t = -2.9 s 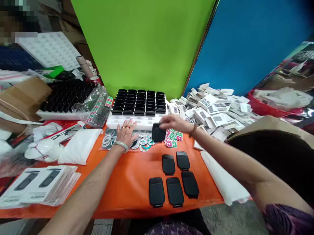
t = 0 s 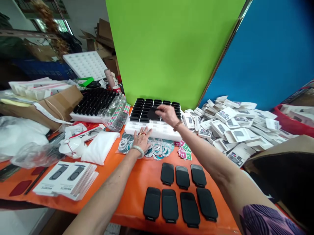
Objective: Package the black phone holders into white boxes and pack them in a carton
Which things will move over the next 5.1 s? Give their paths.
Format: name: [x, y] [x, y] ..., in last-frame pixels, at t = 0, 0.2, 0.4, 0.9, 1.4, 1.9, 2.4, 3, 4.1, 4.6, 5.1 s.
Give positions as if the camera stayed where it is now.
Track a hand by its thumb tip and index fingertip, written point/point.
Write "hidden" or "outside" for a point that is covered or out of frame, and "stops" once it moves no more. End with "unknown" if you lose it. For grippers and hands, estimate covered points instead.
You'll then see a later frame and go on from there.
black phone holder: [183, 177] [183, 177] [183, 177] [183, 177] [183, 177] [183, 177] [183, 177] [183, 177] [198, 177] [203, 173] [203, 173]
black phone holder: [198, 175] [198, 175] [198, 175] [198, 175] [198, 175] [198, 175] [198, 175] [198, 175] [212, 175] [215, 173] [215, 173]
black phone holder: [189, 208] [189, 208] [189, 208] [189, 208] [189, 208] [189, 208] [189, 208] [189, 208] [203, 209] [209, 208] [207, 199]
black phone holder: [207, 204] [207, 204] [207, 204] [207, 204] [207, 204] [207, 204] [207, 204] [207, 204] hidden [221, 199] [222, 196]
black phone holder: [152, 203] [152, 203] [152, 203] [152, 203] [152, 203] [152, 203] [152, 203] [152, 203] [152, 203] [173, 199] [173, 194]
black phone holder: [154, 114] [152, 155] [153, 173] [173, 168] stops
black phone holder: hidden hidden hidden [144, 119] [140, 152] [137, 198] [137, 198] [137, 198] [158, 201] [159, 202] [160, 192]
black phone holder: hidden hidden hidden [134, 119] [134, 119] [134, 119] [133, 118] [139, 169] [161, 169] [164, 168] [164, 168]
left hand: [149, 142]/[152, 130] [148, 142]/[152, 130] [142, 142]/[144, 129] [140, 143]/[142, 130] [141, 143]/[143, 130] [140, 144]/[142, 130] [139, 145]/[142, 130] [122, 159]/[124, 152] [170, 181]/[164, 166] [180, 208]/[173, 179] [186, 210]/[186, 188]
right hand: [157, 113]/[156, 113] [155, 148]/[154, 148] [155, 168]/[153, 166] [145, 119]/[145, 118] [143, 142]/[142, 143] [142, 144]/[141, 146] [134, 117]/[134, 118] [143, 161]/[142, 162] [196, 187]/[195, 174] [213, 232]/[206, 195] [211, 222]/[205, 193]

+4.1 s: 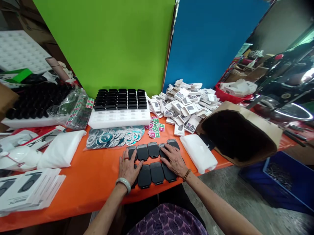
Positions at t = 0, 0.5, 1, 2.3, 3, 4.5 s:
black phone holder: [169, 172] [173, 170] [172, 164] stops
black phone holder: [144, 176] [146, 173] [144, 170] hidden [148, 167] [148, 167]
black phone holder: [132, 180] [132, 180] [133, 173] stops
translucent white bag: hidden hidden hidden [196, 148] [210, 144] [171, 182]
left hand: [141, 161]/[136, 151] [151, 177]/[144, 158] [156, 177]/[155, 161] [157, 176]/[156, 161] [180, 162]/[173, 151] [164, 172]/[161, 175]
right hand: [162, 158]/[160, 149] [173, 183]/[169, 161] [172, 177]/[168, 159] [205, 147]/[202, 146] [214, 150]/[215, 151] [176, 171]/[171, 160]

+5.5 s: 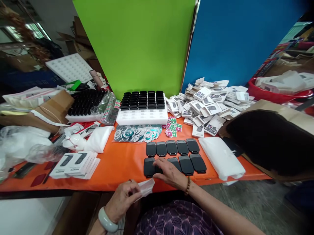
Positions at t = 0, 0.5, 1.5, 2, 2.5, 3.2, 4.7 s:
black phone holder: [149, 167] [148, 169] [176, 168] [178, 174] [166, 183] [154, 179] hidden
translucent white bag: [146, 188] [144, 191] [170, 177] [176, 172] [166, 173] [153, 180] hidden
left hand: [143, 193]/[139, 199] [140, 193]/[140, 194] [172, 178]/[169, 181] [172, 166]/[166, 171] [162, 173]/[160, 171] [155, 174]/[153, 168] unknown
right hand: [153, 176]/[152, 169] [148, 176]/[146, 163] [177, 172]/[179, 164] [180, 167]/[178, 174] [178, 149]/[173, 156] [156, 180]/[154, 167] [227, 151]/[225, 151]

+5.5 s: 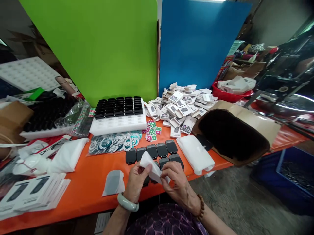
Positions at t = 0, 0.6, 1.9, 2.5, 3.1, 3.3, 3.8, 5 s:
translucent white bag: [152, 168] [151, 188] [149, 212] [145, 205] [139, 198] [137, 199] [142, 192] [150, 195]
left hand: [153, 166]/[153, 164] [153, 184]/[146, 167] [137, 191]/[136, 197] [137, 198]/[134, 202] [133, 204]/[135, 210] [131, 205]/[133, 211] [136, 196]/[139, 201] [136, 182]/[133, 184]
right hand: [164, 178]/[162, 180] [153, 178]/[153, 165] [150, 189]/[157, 191] [147, 194]/[154, 192] [144, 186]/[143, 172] [145, 187]/[142, 172] [145, 172]/[147, 166] [155, 188]/[156, 180]

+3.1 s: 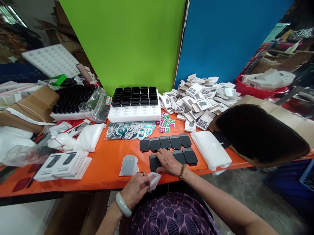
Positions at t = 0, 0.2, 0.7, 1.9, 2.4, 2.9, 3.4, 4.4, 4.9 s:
black phone holder: [155, 163] [155, 163] [159, 161] [160, 159] [159, 158] [172, 166] [166, 170] [157, 169] [159, 168]
translucent white bag: [153, 181] [151, 181] [157, 175] [168, 178] [167, 172] [170, 164] [164, 167] [150, 164] [155, 164]
left hand: [148, 185]/[150, 190] [146, 186]/[148, 191] [153, 178]/[155, 183] [157, 165]/[153, 166] [157, 164]/[154, 165] [163, 161]/[160, 165] [154, 153]/[150, 149] [141, 161]/[146, 152] [151, 163]/[151, 154]
right hand: [157, 171]/[157, 159] [157, 172]/[155, 159] [163, 158]/[165, 152] [176, 173]/[176, 165] [175, 167]/[179, 168] [180, 161]/[183, 163] [165, 153]/[168, 158] [148, 162]/[151, 166] [155, 153]/[155, 155]

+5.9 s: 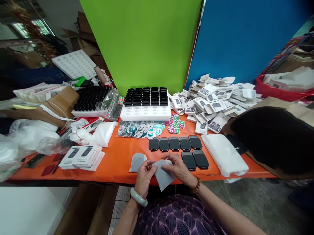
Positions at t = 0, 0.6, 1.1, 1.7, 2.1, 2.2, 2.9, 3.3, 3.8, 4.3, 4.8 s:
black phone holder: [163, 174] [153, 163] [154, 161] stops
translucent white bag: [163, 175] [153, 163] [157, 161] stops
translucent white bag: hidden hidden hidden [220, 148] [230, 137] [232, 140] [185, 157] [181, 156] [184, 162] [187, 183] [171, 182]
translucent white bag: hidden hidden hidden hidden hidden hidden hidden [203, 143] [199, 160] [203, 175] [208, 160]
left hand: [158, 165]/[156, 163] [155, 171]/[156, 161] [157, 166]/[157, 160] [185, 167]/[185, 161] [198, 157]/[192, 150] [197, 149]/[194, 145] [187, 152]/[185, 153] [176, 150]/[177, 152] [179, 152]/[182, 162] [179, 166]/[175, 171] [168, 181]/[169, 186]
right hand: [162, 166]/[162, 160] [155, 157]/[155, 154] [206, 145]/[203, 147] [231, 147]/[228, 147] [236, 146]/[235, 148] [228, 150]/[227, 152] [194, 137]/[186, 141] [207, 134]/[206, 133] [188, 153]/[189, 157] [199, 173]/[194, 180] [182, 168]/[178, 158]

